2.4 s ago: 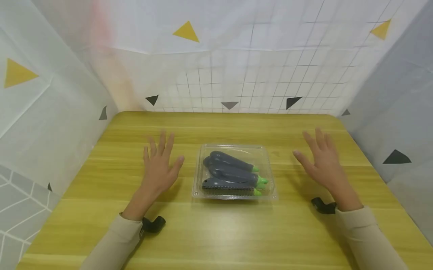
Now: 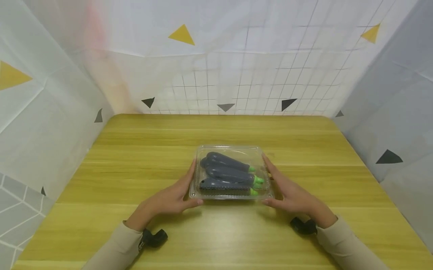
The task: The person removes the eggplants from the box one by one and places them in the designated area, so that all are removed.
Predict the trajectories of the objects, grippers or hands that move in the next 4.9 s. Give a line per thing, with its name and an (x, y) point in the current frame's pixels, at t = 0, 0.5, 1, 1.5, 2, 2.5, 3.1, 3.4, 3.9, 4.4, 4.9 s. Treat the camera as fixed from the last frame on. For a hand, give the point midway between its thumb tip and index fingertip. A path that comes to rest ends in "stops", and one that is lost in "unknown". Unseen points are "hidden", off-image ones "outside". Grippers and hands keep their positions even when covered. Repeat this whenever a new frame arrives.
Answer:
clear plastic clamshell box: (231, 173) (230, 171) (230, 171) (227, 168) (227, 168) (228, 169) (228, 168) (228, 168) (228, 166) stops
left hand: (203, 179) (202, 179) (201, 178) (199, 175) (198, 174) (198, 175) (198, 175) (199, 174) (196, 169) (201, 172) (203, 172)
right hand: (268, 179) (268, 179) (269, 177) (265, 176) (266, 178) (267, 178) (266, 176) (266, 175) (270, 172) stops

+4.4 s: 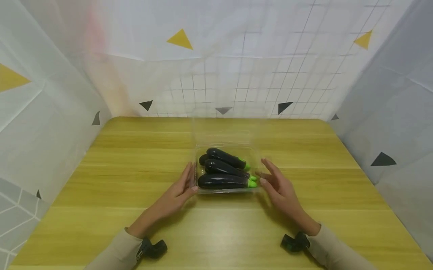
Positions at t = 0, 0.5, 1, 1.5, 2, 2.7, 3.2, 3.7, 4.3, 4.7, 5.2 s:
dark purple eggplant with green stem: (227, 169) (227, 169) (227, 169) (227, 169) (225, 171) (225, 171) (225, 171) (229, 165) (243, 149) (249, 142) (254, 135)
left hand: (198, 174) (201, 174) (199, 162) (202, 164) (200, 166) (201, 169) stops
right hand: (268, 171) (267, 172) (265, 162) (244, 161) (234, 171) (234, 174) (234, 172) (238, 166) (255, 150) (260, 142) (265, 135)

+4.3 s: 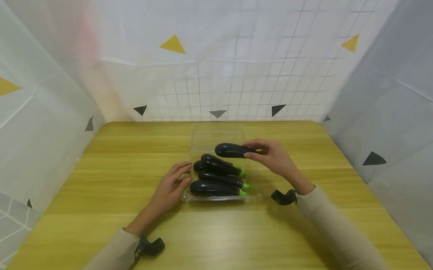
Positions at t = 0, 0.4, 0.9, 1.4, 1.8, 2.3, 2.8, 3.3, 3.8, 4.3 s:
dark purple eggplant with green stem: (236, 151) (242, 144) (247, 137) (253, 131) (259, 127) (261, 127) (263, 128) (264, 130) (266, 132) (267, 134)
right hand: (249, 152) (255, 144) (259, 137) (266, 131) (271, 127) (272, 126) (273, 126) (274, 129) (276, 131) (278, 132)

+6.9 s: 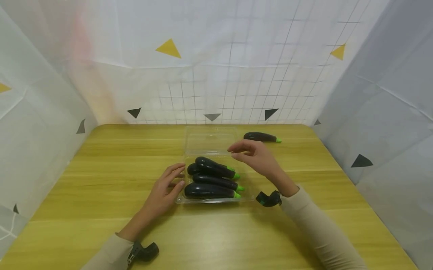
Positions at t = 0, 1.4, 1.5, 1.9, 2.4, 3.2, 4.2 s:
dark purple eggplant with green stem: (215, 167) (215, 167) (215, 167) (214, 166) (214, 165) (219, 163) (228, 156)
right hand: (235, 153) (222, 169) (223, 169) (222, 169) (223, 169) (229, 165) (238, 156)

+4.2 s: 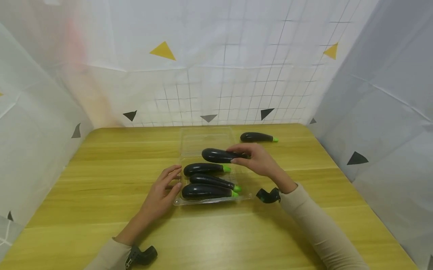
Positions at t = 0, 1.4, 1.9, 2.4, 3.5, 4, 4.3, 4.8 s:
dark purple eggplant with green stem: (225, 156) (240, 144) (249, 139) (255, 139) (259, 145) stops
right hand: (234, 157) (250, 144) (260, 140) (265, 139) (268, 144) (269, 145) stops

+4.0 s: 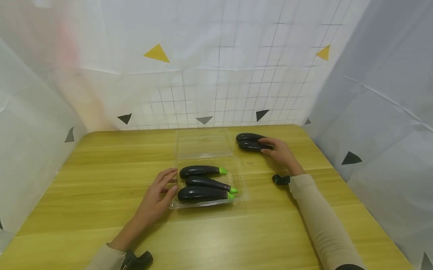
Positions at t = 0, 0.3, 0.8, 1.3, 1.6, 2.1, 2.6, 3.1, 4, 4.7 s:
right hand: (265, 146) (267, 145) (267, 144) (268, 140) (266, 137) (262, 133) (252, 136) (241, 146) (226, 162) (212, 186)

